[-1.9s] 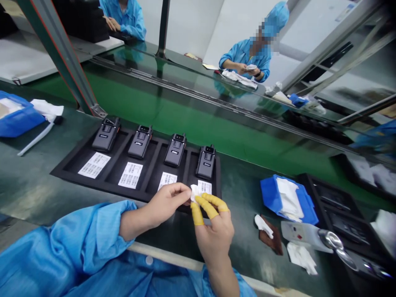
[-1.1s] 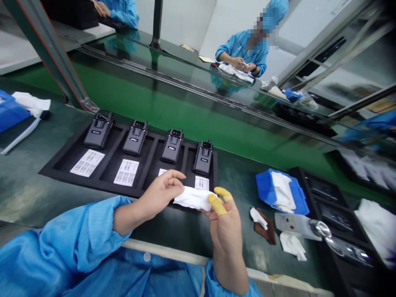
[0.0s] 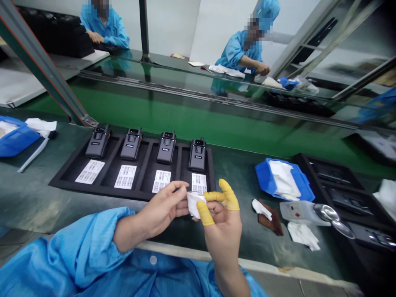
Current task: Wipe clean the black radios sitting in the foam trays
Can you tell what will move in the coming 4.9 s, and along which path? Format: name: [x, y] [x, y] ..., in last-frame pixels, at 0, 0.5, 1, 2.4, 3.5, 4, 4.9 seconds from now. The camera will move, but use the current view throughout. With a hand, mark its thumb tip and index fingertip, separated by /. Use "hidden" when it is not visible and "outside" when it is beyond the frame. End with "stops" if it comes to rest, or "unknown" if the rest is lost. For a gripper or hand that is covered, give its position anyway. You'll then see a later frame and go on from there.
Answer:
folded white wipe: [196, 204] [194, 206] [194, 207] [277, 166] [197, 140] [204, 142] [201, 139]
left hand: [190, 188]/[188, 188] [190, 199]/[187, 186] [193, 212]/[187, 186] [191, 194]/[199, 178] [193, 201]/[198, 177] [193, 196]/[199, 176] [192, 198]/[198, 178]
right hand: [200, 202]/[217, 182] [193, 222]/[209, 194] [197, 210]/[215, 184] [269, 170]/[269, 173] [207, 145]/[201, 149] [212, 148]/[207, 155] [210, 143]/[205, 145]

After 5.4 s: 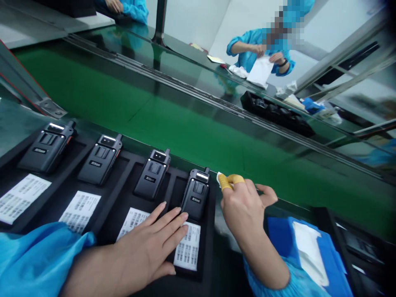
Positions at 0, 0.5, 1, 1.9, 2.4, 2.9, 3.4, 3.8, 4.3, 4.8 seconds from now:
folded white wipe: [220, 177] [213, 177] [206, 171] [211, 205] [180, 170] [166, 164] [161, 157] [176, 162] [177, 167] [175, 176]
left hand: [174, 266]/[189, 230] [174, 265]/[189, 230] [170, 261]/[187, 229] [178, 266]/[190, 230] [137, 246]/[145, 211] [136, 243]/[145, 211] stops
right hand: [229, 188]/[220, 190] [226, 191]/[217, 197] [217, 182]/[209, 182] [222, 221]/[213, 226] [191, 182]/[184, 181] [178, 172]/[173, 181] [169, 167]/[165, 173] [182, 173]/[176, 174] [187, 180]/[181, 185] [183, 188]/[178, 192]

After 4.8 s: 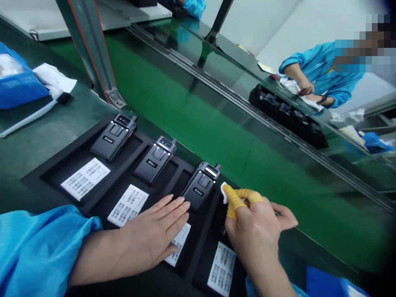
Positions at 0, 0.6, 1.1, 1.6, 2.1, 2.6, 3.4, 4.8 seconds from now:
folded white wipe: [224, 191] [211, 198] [207, 180] [158, 146] [160, 146] [173, 144] [147, 163] [133, 131]
left hand: [180, 246]/[188, 218] [180, 246]/[189, 217] [142, 229]/[152, 198] [133, 219]/[144, 192] [130, 216]/[143, 190] [129, 213]/[143, 189] [134, 218]/[144, 190] [93, 191]/[104, 171]
right hand: [235, 206]/[226, 209] [222, 214]/[213, 219] [218, 197]/[208, 195] [168, 157]/[163, 161] [168, 157]/[163, 160] [183, 154]/[175, 153] [156, 177]/[150, 179] [141, 139]/[137, 148]

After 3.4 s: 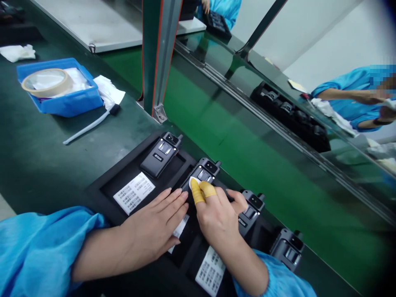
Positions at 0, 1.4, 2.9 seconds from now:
folded white wipe: [194, 181] [181, 145] outside
left hand: [181, 238]/[188, 209] [143, 204]/[153, 184] [170, 284]/[177, 249]
right hand: [207, 199]/[195, 198] [191, 156]/[184, 163] outside

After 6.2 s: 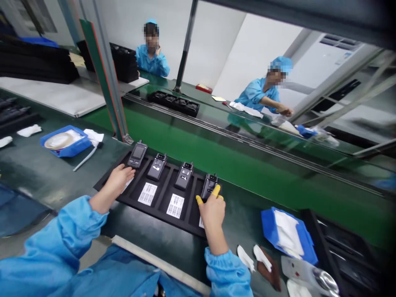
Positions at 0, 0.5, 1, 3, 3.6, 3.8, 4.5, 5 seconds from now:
folded white wipe: [262, 257] [262, 257] [262, 257] [262, 257] [263, 248] [263, 245] [289, 226] [210, 177]
black handheld radio: [157, 167] [158, 166] [164, 161] [161, 161] [164, 160] stops
left hand: [132, 169]/[128, 160] [164, 179]/[156, 163] [158, 163]/[159, 162] [156, 169]/[153, 161] [184, 195]/[183, 186] [185, 196]/[184, 188] [203, 212]/[204, 208] [208, 222]/[207, 205]
right hand: [200, 196]/[215, 190] [215, 185]/[209, 185] [214, 199]/[214, 192] [184, 185]/[188, 176] [257, 235]/[252, 224] [275, 257]/[266, 250] [294, 236]/[286, 230] [217, 185]/[209, 185]

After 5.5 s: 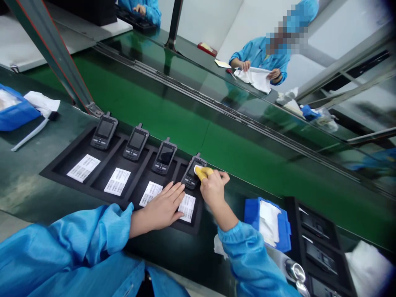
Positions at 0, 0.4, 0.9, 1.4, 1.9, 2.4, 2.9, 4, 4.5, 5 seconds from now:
folded white wipe: [197, 170] [195, 160] [188, 189] [184, 179] [169, 152] [163, 155] [161, 153] [162, 171] [157, 163] [169, 162]
left hand: [183, 213]/[186, 196] [182, 212]/[185, 195] [183, 211]/[185, 195] [181, 211]/[184, 197] [159, 195]/[160, 182] [158, 197]/[160, 183] [158, 197]/[160, 184] [158, 196]/[160, 185] [157, 197]/[159, 186] [127, 186]/[131, 187]
right hand: [204, 179]/[197, 179] [203, 169]/[196, 168] [200, 194]/[191, 193] [192, 186]/[186, 188] [182, 160]/[173, 158] [172, 162]/[166, 163] [169, 164]/[164, 165] [171, 179]/[165, 181] [165, 170]/[161, 172] [177, 172]/[170, 170]

